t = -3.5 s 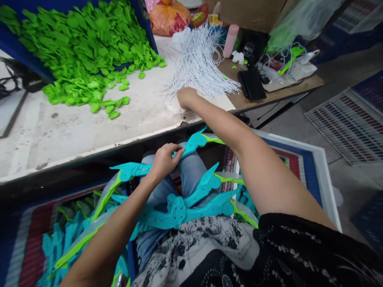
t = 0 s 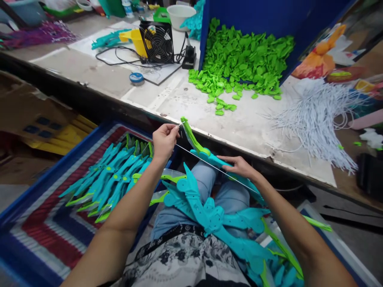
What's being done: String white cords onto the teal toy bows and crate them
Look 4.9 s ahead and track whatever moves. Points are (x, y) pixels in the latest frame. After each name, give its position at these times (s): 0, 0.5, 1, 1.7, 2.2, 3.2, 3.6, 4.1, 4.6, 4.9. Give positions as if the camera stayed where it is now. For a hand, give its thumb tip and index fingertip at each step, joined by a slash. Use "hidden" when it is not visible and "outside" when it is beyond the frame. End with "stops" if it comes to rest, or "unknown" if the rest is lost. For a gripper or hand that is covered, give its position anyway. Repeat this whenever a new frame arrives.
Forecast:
teal toy bow with green tips: (230, 171) (230, 171) (228, 174) (230, 176) (235, 179) (237, 179) (237, 180) stops
white cord: (218, 169) (220, 166) (216, 174) (214, 175) (238, 195) (239, 191) (239, 191) (242, 191) (244, 189) (244, 188)
left hand: (179, 126)/(179, 128) (184, 123)/(181, 121) (179, 134)/(178, 131) (176, 140)/(181, 141) (166, 127)/(164, 128) (174, 136)/(173, 135) (174, 133)/(174, 133) (174, 133)/(173, 131) (179, 129)/(180, 132) (179, 127)/(175, 127)
right hand: (223, 168)/(217, 157) (222, 169)/(216, 158) (189, 135)/(187, 132) (204, 94)/(201, 100) (173, 133)/(171, 135) (175, 133)/(173, 137) (174, 136)/(172, 134) (183, 131)/(181, 131) (182, 135)/(180, 137) (180, 133)/(179, 136)

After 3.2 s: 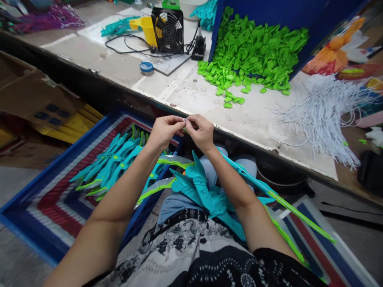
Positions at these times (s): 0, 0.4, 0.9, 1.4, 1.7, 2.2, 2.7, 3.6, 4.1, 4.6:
white cord: (247, 175) (247, 175) (250, 175) (253, 172) (253, 172) (254, 172) (256, 171) (273, 188) (268, 190) (264, 169)
left hand: (187, 123)/(186, 123) (186, 120)/(186, 121) (188, 120)/(186, 118) (194, 116)/(193, 119) (193, 114)/(189, 114) (193, 115)/(190, 116) (193, 115)/(190, 117) (199, 122)/(200, 121) (194, 121)/(194, 123) (231, 160)/(240, 155)
right hand: (187, 121)/(185, 124) (187, 123)/(185, 121) (195, 119)/(193, 119) (196, 122)/(193, 123) (193, 120)/(191, 123) (193, 113)/(188, 114) (194, 117)/(188, 116) (199, 116)/(199, 119) (204, 116)/(202, 120) (243, 170)/(244, 156)

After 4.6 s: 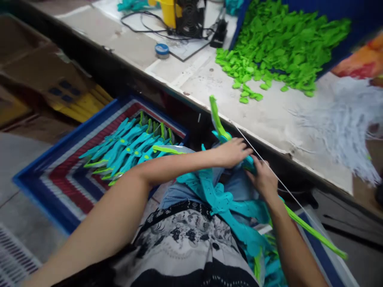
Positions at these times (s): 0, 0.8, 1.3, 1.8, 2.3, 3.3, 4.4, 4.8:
teal toy bow with green tips: (248, 163) (118, 164) (144, 158) (148, 157) stops
teal toy bow with green tips: (220, 199) (215, 197) (214, 194) (239, 174) (233, 164) (237, 161) (240, 164) (243, 163)
white cord: (272, 171) (81, 167) hidden hidden hidden hidden hidden hidden
small green plastic cap: hidden hidden hidden hidden hidden (275, 127) (239, 165) (242, 165)
left hand: (239, 158)/(249, 154) (119, 160)/(119, 157) (151, 163)/(148, 158) (205, 157)/(211, 152) (230, 175)/(236, 158) (237, 164)/(239, 152) (247, 164)/(242, 162) (242, 163)/(244, 157)
right hand: (249, 170)/(251, 156) (215, 182)/(218, 173) (209, 208)/(215, 185) (237, 186)/(229, 167) (253, 100)/(258, 90) (270, 126)/(271, 122) (237, 167)/(243, 157) (251, 148)/(251, 144)

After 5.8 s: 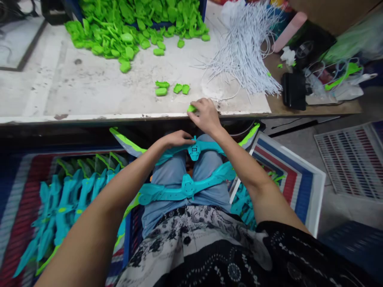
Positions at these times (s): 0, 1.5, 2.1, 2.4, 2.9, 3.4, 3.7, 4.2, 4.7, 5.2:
teal toy bow with green tips: (188, 187) (188, 187) (190, 183) (192, 181) stops
small green plastic cap: (191, 109) (190, 141) (189, 149) stops
small green plastic cap: (186, 89) (186, 89) (198, 100) (198, 103) (194, 185) (193, 186) (195, 185) hidden hidden hidden
small green plastic cap: (178, 88) (178, 88) (178, 88) (178, 88) (178, 88) (178, 88) (178, 88) (181, 91) (191, 106) (194, 182)
left hand: (196, 143)/(192, 146) (189, 152)/(195, 145) (193, 182)/(189, 176) (197, 177)/(194, 176) (196, 173)/(192, 179) (197, 182)/(195, 177) (194, 189)/(195, 174) (195, 191)/(195, 176) (197, 183)/(194, 181) (195, 168)/(191, 179)
right hand: (189, 116)/(189, 109) (192, 104)/(189, 100) (201, 93)/(204, 95) (191, 105)/(195, 104) (196, 191)/(192, 188) (192, 188)/(191, 171) (196, 150)/(193, 146) (178, 94)/(176, 91) (192, 109)/(191, 106) (197, 189)/(193, 183)

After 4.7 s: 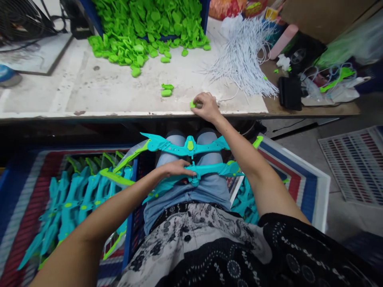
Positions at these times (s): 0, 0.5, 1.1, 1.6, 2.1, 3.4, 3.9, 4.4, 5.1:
teal toy bow with green tips: (194, 174) (194, 174) (194, 171) (185, 174) (188, 173) (183, 174) (185, 173) (181, 182) (181, 182)
white cord: hidden hidden hidden (223, 100) (251, 126) (246, 130) (230, 185) (194, 198) (184, 201)
small green plastic cap: (193, 104) (194, 175) (194, 177) (184, 174) (182, 180) stops
left hand: (197, 175)/(194, 175) (196, 161)/(192, 172) (197, 174)/(194, 170) (184, 183)/(194, 174) (225, 177)/(223, 178) (252, 184)/(255, 186) (223, 186)/(219, 193) (161, 188)/(163, 185) (226, 170)/(227, 169)
right hand: (193, 107)/(192, 104) (197, 182)/(194, 177) (193, 181)/(194, 165) (225, 101)/(222, 99) (253, 141)/(254, 138) (259, 183)/(258, 188) (257, 185)/(267, 174) (265, 141)/(260, 138) (255, 129)/(254, 129)

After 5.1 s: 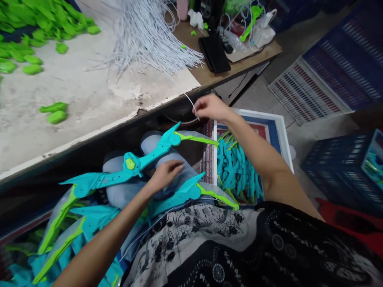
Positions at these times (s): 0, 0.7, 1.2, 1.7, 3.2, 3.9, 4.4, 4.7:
teal toy bow with green tips: (131, 164) (133, 164) (131, 163) (136, 159) (131, 159) (125, 163) (123, 170) (105, 179)
white cord: (190, 102) (190, 104) (191, 149) (154, 163) (76, 210) (73, 211) (66, 224) (54, 240)
left hand: (185, 169)/(187, 165) (214, 150)/(215, 150) (156, 156)/(158, 159) unknown
right hand: (193, 113)/(193, 113) (218, 147)/(215, 147) (214, 147)/(219, 131) (209, 134)/(210, 124) (114, 171)/(108, 167) (113, 172)/(107, 168) outside outside

